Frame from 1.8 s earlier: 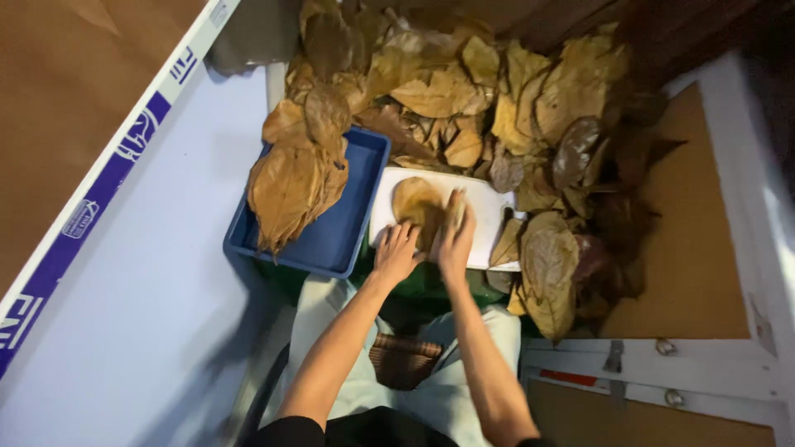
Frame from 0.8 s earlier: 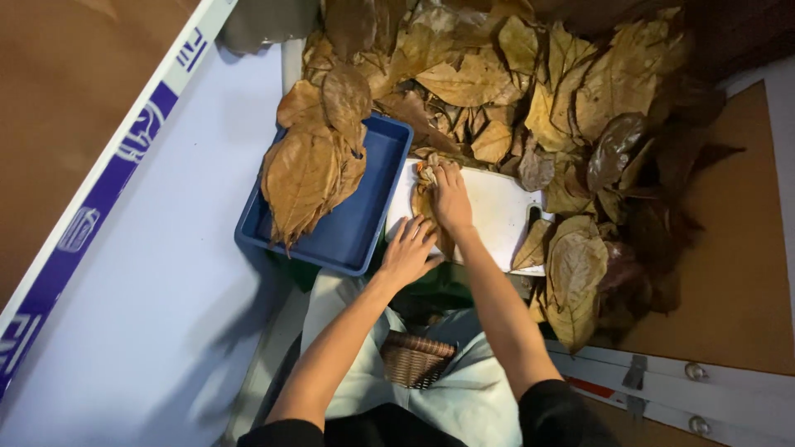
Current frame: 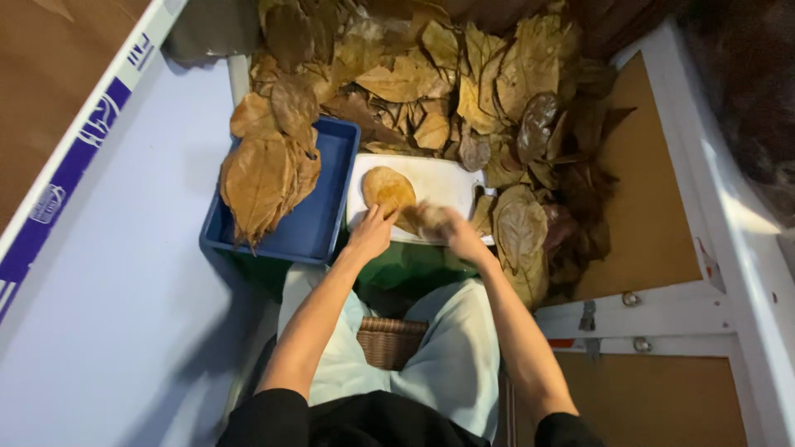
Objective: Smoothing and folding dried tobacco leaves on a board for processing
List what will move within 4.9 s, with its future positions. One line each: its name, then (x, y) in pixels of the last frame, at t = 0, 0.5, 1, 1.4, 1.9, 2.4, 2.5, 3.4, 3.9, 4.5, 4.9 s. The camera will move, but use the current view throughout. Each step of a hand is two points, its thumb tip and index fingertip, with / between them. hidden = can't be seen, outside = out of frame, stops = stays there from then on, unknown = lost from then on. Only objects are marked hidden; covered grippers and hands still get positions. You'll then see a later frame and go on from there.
crumpled stained wiping cloth: (431, 220) (385, 182) (398, 196) (433, 236) (397, 190) (397, 186) (408, 200) (396, 207) (406, 166) (398, 215) (392, 193)
left hand: (388, 231)/(397, 214) (387, 222)/(391, 210) (381, 220)/(392, 208) (381, 226)/(392, 209) (380, 231)/(389, 214) (383, 221)/(391, 211) (382, 222)/(391, 211) (380, 233)/(385, 223) (383, 242)/(386, 213) (386, 247)/(395, 238) (384, 246)/(398, 228)
right hand: (451, 235)/(438, 205) (388, 188)/(377, 177) (403, 202)/(393, 194) (443, 242)/(430, 233) (400, 201)/(391, 186) (398, 193)/(387, 181) (412, 216)/(401, 197) (398, 215)/(388, 201) (414, 171)/(406, 163) (398, 228)/(392, 212) (399, 205)/(388, 191)

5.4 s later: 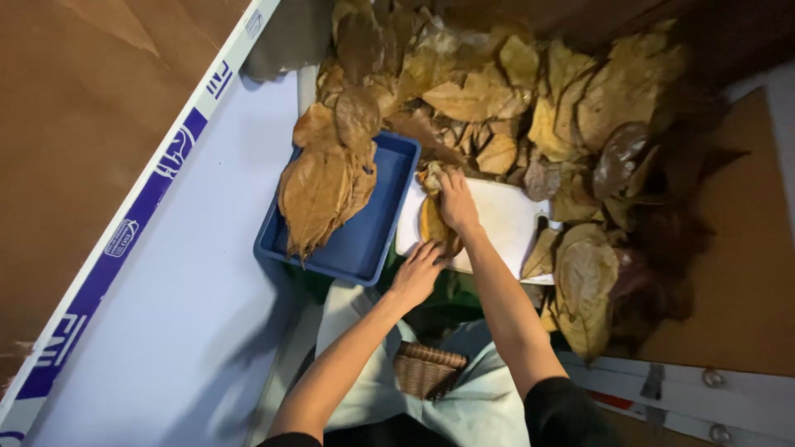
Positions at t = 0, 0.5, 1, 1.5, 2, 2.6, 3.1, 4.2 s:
small golden-brown dried leaf: (436, 222) (448, 223) (444, 235) (445, 236) (447, 230) (439, 230) (445, 229) (440, 237)
crumpled stained wiping cloth: (436, 178) (464, 251) (450, 211) (455, 210) (483, 258) (449, 214) (462, 251) (457, 209)
left hand: (436, 273)/(447, 263) (437, 280)/(451, 269) (437, 273)/(457, 264) (437, 271)/(457, 263) (434, 275)/(454, 264) (442, 244)/(438, 227) (427, 245)/(438, 219) (423, 251)/(438, 237)
right hand: (443, 190)/(435, 172) (465, 271)/(463, 248) (458, 227)/(446, 209) (462, 225)/(448, 211) (504, 275)/(487, 253) (457, 225)/(447, 206) (469, 261)/(460, 246) (462, 221)/(453, 204)

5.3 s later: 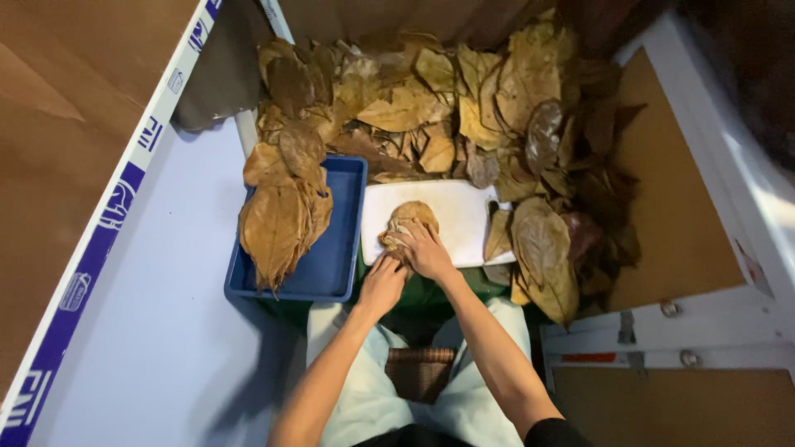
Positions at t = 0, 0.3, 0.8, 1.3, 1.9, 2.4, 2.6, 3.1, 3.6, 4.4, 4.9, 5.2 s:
small golden-brown dried leaf: (414, 223) (400, 236) (409, 229) (411, 224) (407, 234) (408, 216) (406, 221) (408, 234) (410, 225) (405, 227) (419, 224) (417, 216)
crumpled stained wiping cloth: (402, 236) (395, 210) (427, 196) (421, 241) (402, 193) (428, 247) (424, 251) (407, 204) (435, 199) (419, 206) (451, 206) (413, 237)
left hand: (405, 275)/(406, 270) (403, 273)/(411, 260) (404, 269)/(415, 257) (410, 265)/(406, 261) (415, 266)/(412, 255) (411, 266)/(409, 256) (410, 268)/(402, 236) (415, 264)/(397, 224) (422, 262)/(411, 238) (418, 258)/(411, 233) (413, 256)/(418, 232) (418, 283)/(414, 272)
right hand: (398, 247)/(390, 236) (401, 224)/(392, 209) (435, 203)/(433, 179) (420, 263)/(411, 244) (406, 202)/(397, 192) (421, 272)/(416, 247) (423, 273)/(416, 255) (409, 218)/(400, 206) (446, 209)/(440, 183) (422, 224)/(410, 210) (457, 210)/(462, 183) (417, 256)/(401, 240)

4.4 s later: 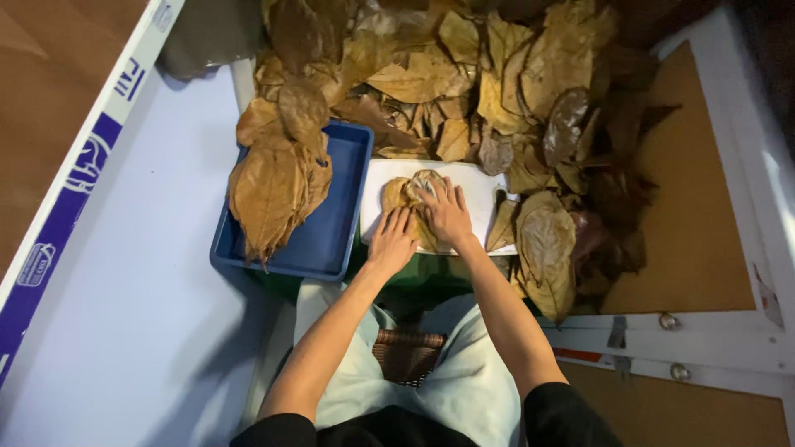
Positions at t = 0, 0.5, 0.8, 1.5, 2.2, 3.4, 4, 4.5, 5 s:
small golden-brown dried leaf: (407, 209) (423, 206) (422, 199) (413, 206) (418, 207) (415, 204) (410, 198) (395, 206) (400, 203)
crumpled stained wiping cloth: (426, 189) (462, 194) (417, 222) (432, 168) (479, 203) (467, 191) (400, 221) (402, 173) (418, 205)
left hand: (418, 242)/(414, 215) (412, 239)/(421, 215) (416, 269)/(413, 257) (409, 262)/(417, 245) (414, 249)/(409, 229) (419, 269)/(416, 240) (405, 280)/(406, 254) (402, 282)/(404, 244) (404, 273)/(415, 246)
right hand: (426, 207)/(415, 190) (466, 197)/(475, 170) (418, 241)/(403, 222) (434, 176)/(429, 163) (400, 203)/(387, 185) (466, 204)/(467, 182) (395, 235)/(391, 219) (396, 183)/(390, 164) (423, 209)/(418, 194)

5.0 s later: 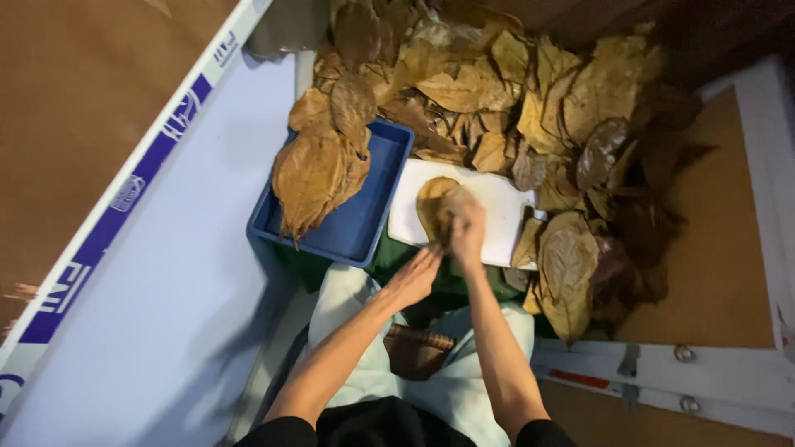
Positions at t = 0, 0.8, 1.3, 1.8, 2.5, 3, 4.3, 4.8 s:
crumpled stained wiping cloth: (453, 211) (455, 185) (470, 222) (446, 210) (466, 192) (451, 209) (461, 225) (444, 195)
left hand: (430, 275)/(444, 250) (431, 258)/(443, 251) (437, 255)/(437, 240) (443, 255)/(438, 235) (447, 245)/(438, 231) (448, 255)/(444, 238) (424, 244)/(431, 228) (424, 242)/(433, 229)
right hand: (458, 216)/(455, 200) (457, 197)/(445, 183) (471, 222)/(469, 211) (445, 229)/(432, 209) (462, 200)/(466, 176) (450, 225)/(438, 207) (467, 231)/(455, 203) (437, 203)/(433, 185)

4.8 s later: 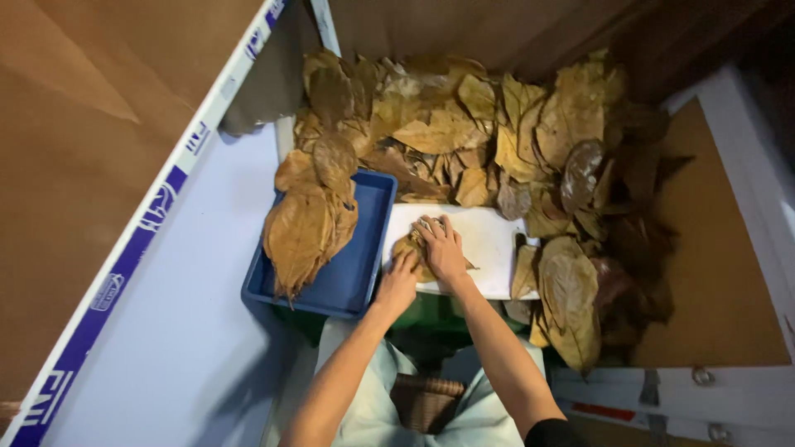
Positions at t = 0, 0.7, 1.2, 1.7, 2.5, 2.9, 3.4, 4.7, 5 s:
crumpled stained wiping cloth: (426, 232) (505, 254) (428, 272) (419, 224) (430, 269) (425, 253) (432, 208) (430, 223) (433, 218)
left hand: (413, 280)/(420, 267) (414, 292)/(419, 260) (418, 295)/(417, 287) (418, 293)/(420, 284) (420, 304)/(422, 291) (421, 304)/(424, 291) (419, 302)/(426, 283) (424, 283)/(417, 265) (421, 282)/(417, 263)
right hand: (419, 242)/(414, 224) (509, 268)/(500, 253) (427, 291)/(418, 266) (419, 231)/(413, 220) (423, 290)/(416, 266) (426, 271)/(415, 253) (431, 221)/(426, 204) (427, 233)/(422, 215) (437, 222)/(433, 207)

